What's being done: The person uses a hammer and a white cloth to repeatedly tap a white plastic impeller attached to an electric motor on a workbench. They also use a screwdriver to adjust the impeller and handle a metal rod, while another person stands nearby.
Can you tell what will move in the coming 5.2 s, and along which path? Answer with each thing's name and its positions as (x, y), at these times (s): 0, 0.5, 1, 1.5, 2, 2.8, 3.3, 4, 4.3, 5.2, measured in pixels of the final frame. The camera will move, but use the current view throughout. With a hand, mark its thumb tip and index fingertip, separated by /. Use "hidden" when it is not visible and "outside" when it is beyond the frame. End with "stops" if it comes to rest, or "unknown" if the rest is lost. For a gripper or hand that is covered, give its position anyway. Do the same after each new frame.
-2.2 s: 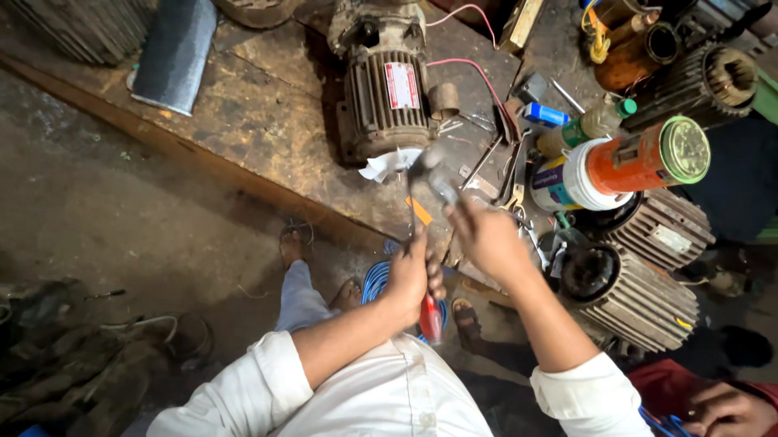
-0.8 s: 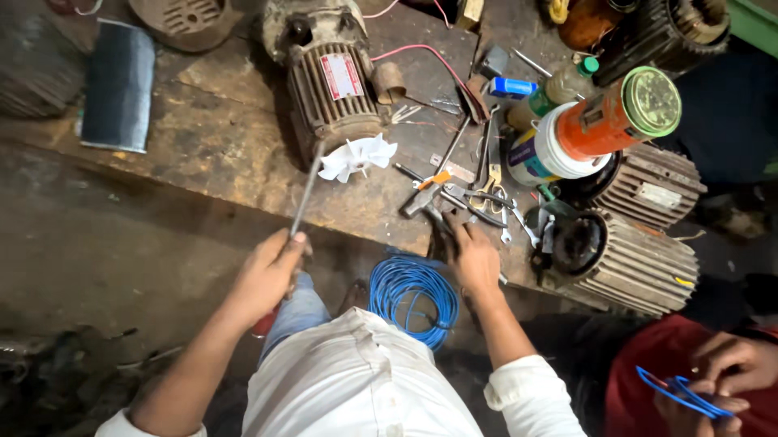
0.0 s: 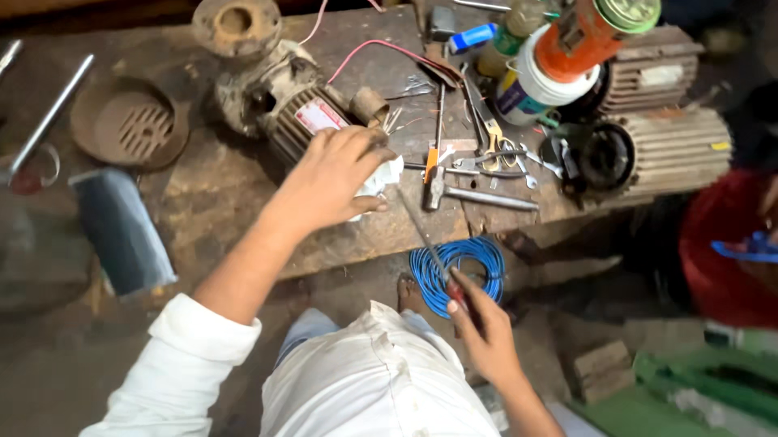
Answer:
red-handled screwdriver: (440, 263) (399, 294) (372, 296) (371, 294) (391, 305) (484, 179) (473, 156) (483, 167) (486, 171) (512, 157)
white plastic impeller: (382, 178) (387, 191) (389, 201) (389, 202) (391, 201) (378, 194) stops
left hand: (382, 210)/(388, 154) (377, 208)/(399, 161) (385, 215)/(396, 173) (384, 217)/(393, 172) (388, 217)/(401, 168) (351, 236)/(354, 223) (356, 244)/(356, 233) (353, 244)/(349, 232) (358, 255)/(352, 238) (361, 228)/(359, 206)
right hand: (450, 304)/(455, 272) (389, 325)/(408, 297) (354, 324)/(378, 294) (355, 322)/(377, 294) (382, 335)/(401, 306) (493, 210)/(499, 187) (486, 184)/(487, 161) (490, 194)/(493, 168) (492, 199)/(501, 172) (470, 201)/(476, 183)

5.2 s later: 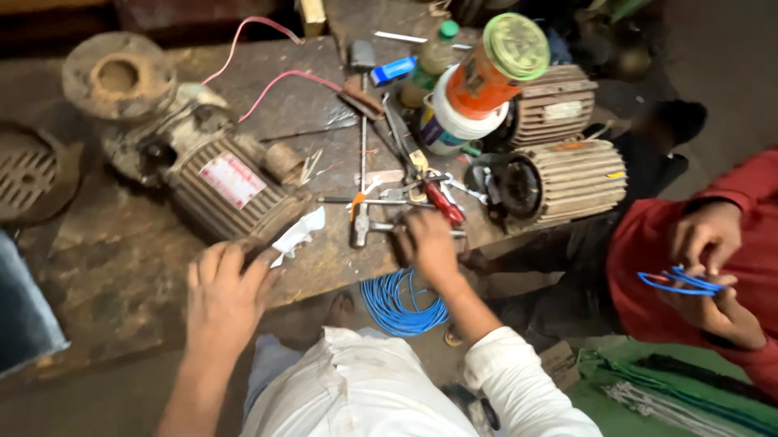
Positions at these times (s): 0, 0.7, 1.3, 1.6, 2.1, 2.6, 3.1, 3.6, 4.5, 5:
left hand: (275, 277)/(271, 254) (309, 233)/(303, 209) (275, 257)/(292, 207) (281, 257)/(299, 211) (287, 262)/(307, 217) (285, 266)/(313, 221) (284, 265)/(312, 217) (288, 264)/(309, 218) (291, 262)/(313, 219) (299, 262)/(305, 224)
right hand: (398, 233)/(403, 215) (395, 238)/(402, 224) (395, 238)/(402, 220) (412, 244)/(424, 223) (458, 229)/(440, 205) (388, 257)/(382, 248) (405, 239)/(416, 215) (403, 239)/(412, 223) (402, 239)/(412, 220) (396, 239)/(403, 221)

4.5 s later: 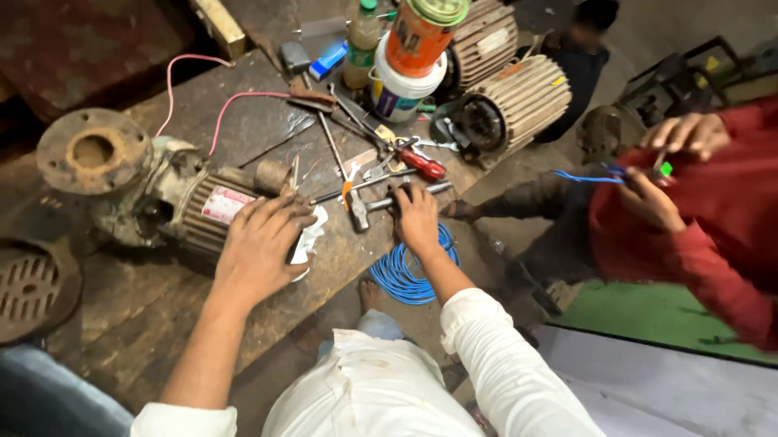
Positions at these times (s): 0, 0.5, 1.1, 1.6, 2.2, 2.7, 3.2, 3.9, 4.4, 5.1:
small blue tube with white cap: hidden hidden hidden hidden (479, 97) outside outside outside outside hidden
left hand: (307, 263)/(311, 217) (316, 258)/(307, 224) (303, 225)/(299, 229) (298, 222)/(295, 228) (295, 221)/(293, 229) (290, 225)/(287, 228) (283, 230)/(283, 234) (284, 227)/(288, 234) (283, 227)/(287, 233) (280, 228)/(279, 228)
right hand: (391, 210)/(393, 189) (387, 212)/(386, 192) (436, 138)/(440, 122) (435, 135)/(430, 125) (494, 91)/(489, 62) outside outside outside outside outside

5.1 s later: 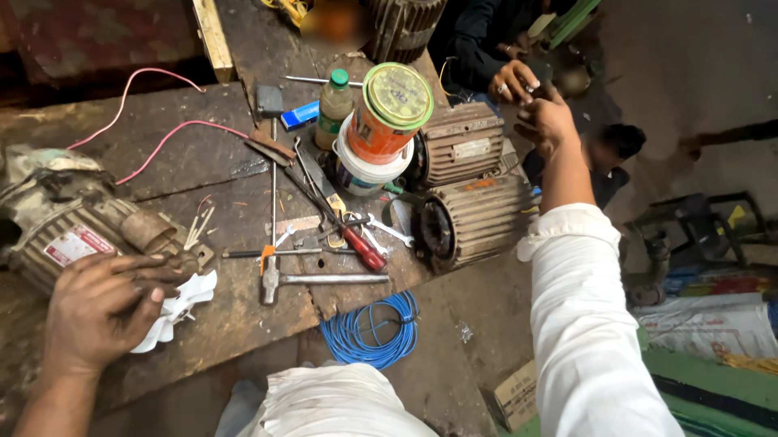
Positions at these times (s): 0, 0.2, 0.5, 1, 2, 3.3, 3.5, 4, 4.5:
red-handled screwdriver: (348, 233) (348, 233) (348, 233) (348, 233) (348, 233) (348, 233) (350, 226) (339, 225) (329, 267)
left hand: (160, 286)/(161, 284) (161, 285)/(162, 287) (163, 287)/(164, 275) (111, 386)/(17, 371) (158, 348)/(134, 336) (122, 359)/(83, 309) (116, 358)/(76, 310) (121, 396)/(81, 389) outside/(115, 426)
right hand: (526, 102)/(544, 73) (553, 98)/(559, 79) (413, 208)/(409, 193) (329, 293)/(327, 267) (317, 285)/(315, 267) (307, 271)/(322, 254) (353, 244)/(367, 224) (344, 243)/(353, 223) (331, 277)/(328, 276)

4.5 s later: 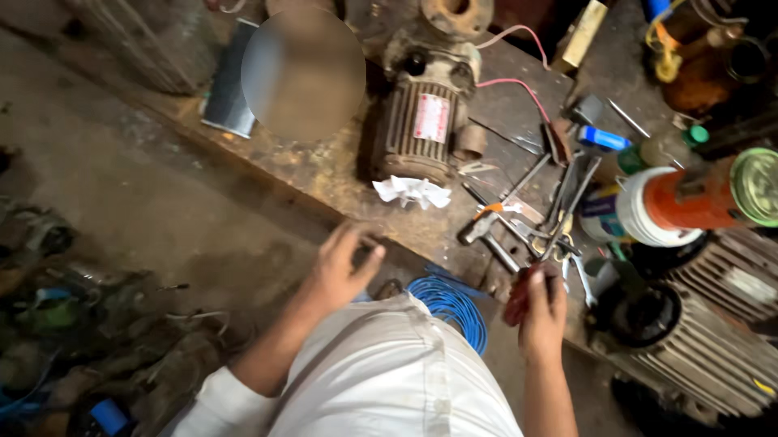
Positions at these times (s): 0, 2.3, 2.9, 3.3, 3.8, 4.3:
hammer with metal handle: (497, 249) (501, 268) (548, 258) (531, 273) (514, 260) (466, 233)
red-handled screwdriver: (539, 265) (561, 262) stops
flat metal file: hidden hidden (394, 229) (411, 230) stops
left hand: (379, 250)/(377, 228) outside (386, 250)/(392, 263) (411, 252)/(415, 266) (414, 245)/(423, 255) (416, 244)/(424, 258)
right hand: (536, 273)/(530, 270) (499, 274)/(521, 262) (543, 280)/(550, 277) (529, 298)/(524, 296) (514, 290)/(510, 288) (480, 262)/(484, 225)

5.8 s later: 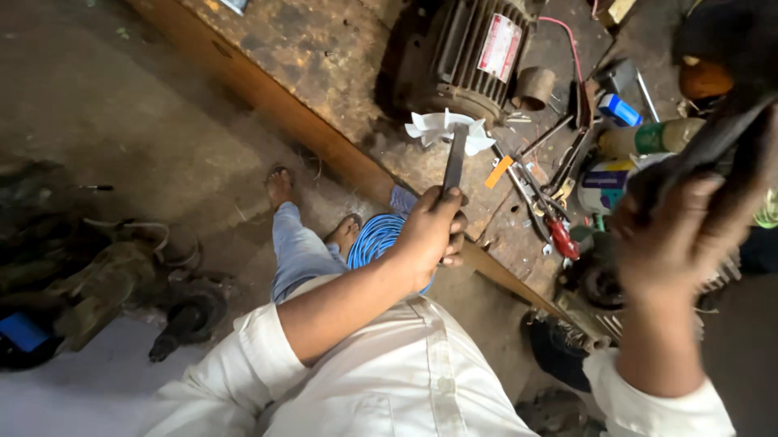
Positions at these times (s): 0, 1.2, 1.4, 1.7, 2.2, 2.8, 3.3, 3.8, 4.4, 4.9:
hammer with metal handle: (711, 146) (523, 191) (506, 212) (497, 202) (529, 197) stops
flat metal file: (453, 170) (492, 160) (438, 183) (407, 169) (699, 120) (606, 99) (605, 117) (612, 140) (641, 189) (641, 189)
white plastic impeller: (449, 130) (449, 130) (449, 130) (449, 130) (469, 132) (464, 143) (459, 138) (459, 138) (459, 138) (467, 130)
left hand: (459, 195)/(463, 206) (440, 206)/(440, 215) (378, 208)/(368, 203) (346, 190)/(340, 190) (461, 176)/(467, 154) (421, 144)/(437, 142) (389, 167)/(405, 153) (403, 129)/(392, 141) (434, 110)/(416, 104) (472, 156)/(474, 146)
right hand: (638, 177)/(649, 139) (523, 225)/(535, 192) (504, 237)/(518, 211) (495, 225)/(505, 201) (490, 227)/(489, 212) (457, 252)/(471, 243) (458, 257)/(475, 249) (498, 236)/(513, 220) (502, 227)/(516, 209) (482, 200)/(518, 181)

